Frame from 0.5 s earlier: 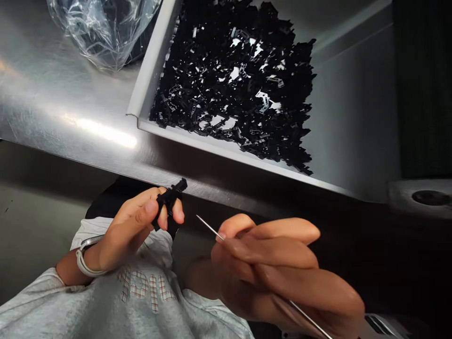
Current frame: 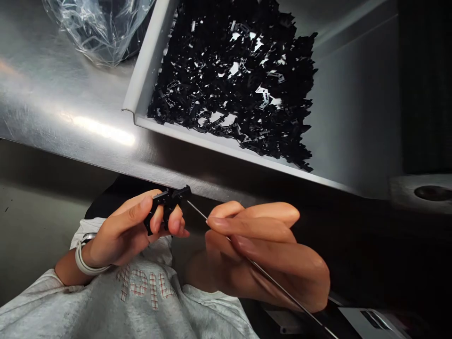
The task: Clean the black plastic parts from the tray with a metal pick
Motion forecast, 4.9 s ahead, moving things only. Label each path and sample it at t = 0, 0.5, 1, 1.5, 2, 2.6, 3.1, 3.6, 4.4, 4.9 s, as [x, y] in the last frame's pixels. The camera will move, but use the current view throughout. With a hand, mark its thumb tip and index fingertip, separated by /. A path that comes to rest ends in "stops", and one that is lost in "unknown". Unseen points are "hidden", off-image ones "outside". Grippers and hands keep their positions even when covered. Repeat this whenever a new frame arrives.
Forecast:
thin metal pick: [256, 265] [257, 271] [254, 271] [248, 268] [247, 258] [249, 260] [248, 261] [227, 242] [217, 182] [213, 183]
left hand: [154, 192]/[152, 234] [158, 196]/[149, 241] [155, 200]/[148, 247] [156, 202]/[154, 245] [158, 200]/[159, 240] [159, 199]/[157, 240] [159, 201]/[158, 241] [157, 192]/[155, 232] [152, 187]/[149, 224] [156, 188]/[151, 225]
right hand: [201, 203]/[223, 245] [204, 212]/[224, 248] [199, 215]/[227, 245] [203, 224]/[221, 231] [206, 211]/[213, 226] [212, 212]/[214, 233] [208, 219]/[212, 233] [184, 211]/[208, 226] [198, 187]/[187, 193] [181, 191]/[191, 204]

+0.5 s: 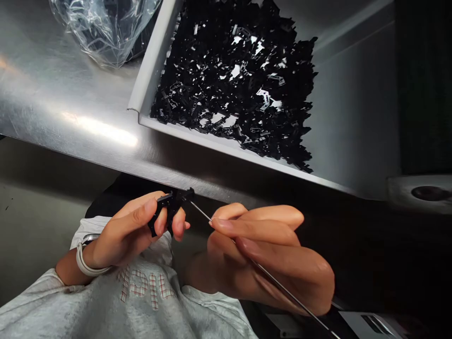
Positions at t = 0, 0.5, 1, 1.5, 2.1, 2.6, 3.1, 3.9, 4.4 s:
thin metal pick: [258, 266] [255, 266] [250, 262] [249, 252] [251, 254] [249, 255] [229, 237] [219, 181] [215, 182]
left hand: [161, 193]/[152, 237] [158, 198]/[151, 243] [160, 200]/[157, 242] [162, 197]/[161, 237] [162, 196]/[160, 236] [163, 198]/[161, 238] [160, 189]/[158, 229] [155, 185]/[152, 221] [159, 186]/[154, 222]
right hand: [206, 210]/[226, 244] [201, 213]/[229, 240] [206, 220]/[224, 226] [208, 208]/[215, 222] [215, 209]/[216, 229] [211, 216]/[214, 229] [188, 208]/[211, 222] [201, 185]/[189, 192] [184, 189]/[193, 202]

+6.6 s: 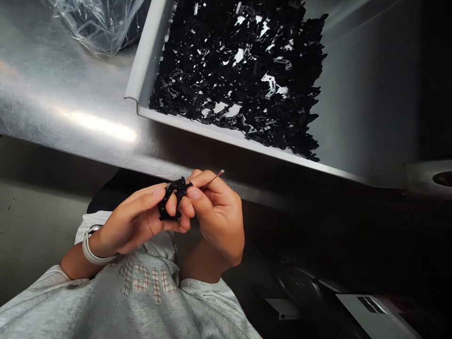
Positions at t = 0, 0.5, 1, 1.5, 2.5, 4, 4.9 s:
thin metal pick: [212, 180] [220, 178] [226, 175] [220, 178] [219, 182] [210, 172] [228, 187]
bunch of black plastic parts: [174, 195] [179, 195] [183, 193] [184, 194] [189, 202] [179, 187] [181, 190]
left hand: [169, 184]/[168, 214] [173, 188]/[175, 215] [175, 187]/[179, 215] [179, 190]/[182, 217] [181, 197]/[195, 226] [180, 198]/[176, 195] [171, 188]/[182, 193]
right hand: [185, 184]/[189, 194] [198, 178]/[189, 194] [188, 213]/[194, 178] [194, 184]/[190, 182] [202, 189]/[194, 177] [191, 171]/[185, 179] [212, 190]/[202, 188]

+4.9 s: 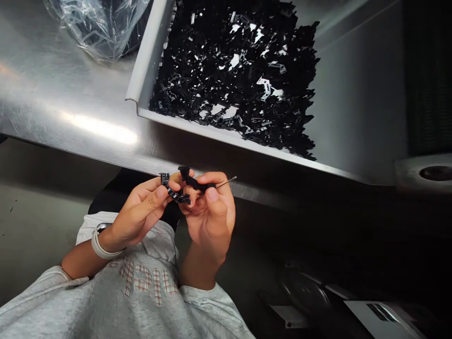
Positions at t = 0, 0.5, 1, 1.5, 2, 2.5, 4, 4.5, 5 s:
thin metal pick: [225, 183] [219, 197] [215, 194] [210, 189] [203, 190] [212, 199] [229, 180] [240, 191] [225, 196]
bunch of black plastic parts: [180, 186] [173, 196] [170, 189] [168, 187] [167, 185] [167, 183] [96, 134] hidden hidden
left hand: [170, 183]/[181, 189] [164, 197]/[176, 206] [159, 185]/[166, 190] [161, 180]/[166, 187] [161, 175]/[166, 184] [164, 179]/[167, 185] [110, 126]/[123, 140] outside [176, 116]/[186, 108]
right hand: [209, 186]/[200, 185] [198, 191]/[188, 194] [203, 186]/[181, 192] [189, 188]/[179, 189] [181, 187]/[177, 185] [170, 194]/[178, 186] [207, 169]/[195, 177] [236, 177]/[200, 193] [225, 186]/[188, 199]

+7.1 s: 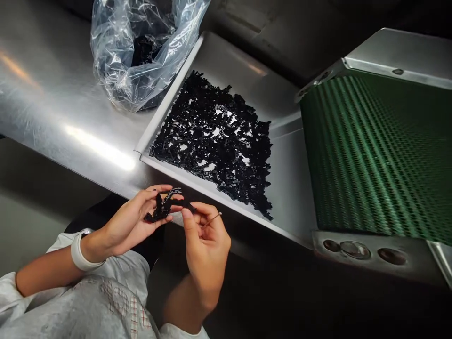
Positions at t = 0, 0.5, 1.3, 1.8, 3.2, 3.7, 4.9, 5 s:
thin metal pick: [215, 217] [186, 202] [193, 197] [201, 209] [175, 249] hidden [165, 232] [171, 235]
bunch of black plastic parts: [165, 204] [158, 208] [155, 211] [153, 208] [157, 211] [154, 207] stops
left hand: [158, 190]/[170, 188] [167, 191]/[174, 202] [164, 190]/[160, 211] [155, 183]/[156, 199] [158, 183]/[162, 205] [148, 180]/[157, 194] [151, 185]/[159, 200] [151, 183]/[157, 198]
right hand: [182, 208]/[180, 209] [163, 200]/[161, 196] [174, 202]/[170, 202] [176, 213]/[178, 211] [161, 227]/[159, 215] [168, 227]/[163, 230] [150, 221]/[153, 213] [155, 222]/[157, 215]

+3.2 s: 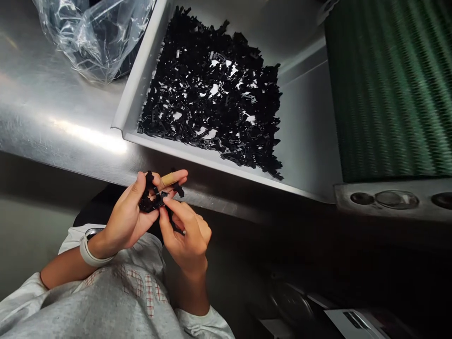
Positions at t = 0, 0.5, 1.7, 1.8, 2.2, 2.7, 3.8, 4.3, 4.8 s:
thin metal pick: [181, 231] hidden [168, 215] [175, 216] [178, 219] [198, 212] [199, 238] [198, 248] [198, 260]
bunch of black plastic parts: [155, 195] [152, 190] [151, 191] [150, 191] [150, 191] [157, 205] [163, 198] [162, 203] [160, 201]
left hand: [149, 164]/[159, 187] [141, 162]/[152, 176] [143, 167]/[154, 183] [142, 165]/[152, 181] [145, 166]/[154, 182] [162, 189]/[165, 205] [160, 185]/[166, 186] [159, 193]/[164, 198] [152, 194]/[157, 202]
right hand: [164, 209]/[158, 198] [171, 209]/[166, 213] [151, 205]/[152, 197] [156, 206]/[157, 198] [160, 207]/[159, 200] [171, 200]/[163, 196] [183, 222]/[181, 219] [164, 226]/[167, 220] [179, 226]/[177, 223]

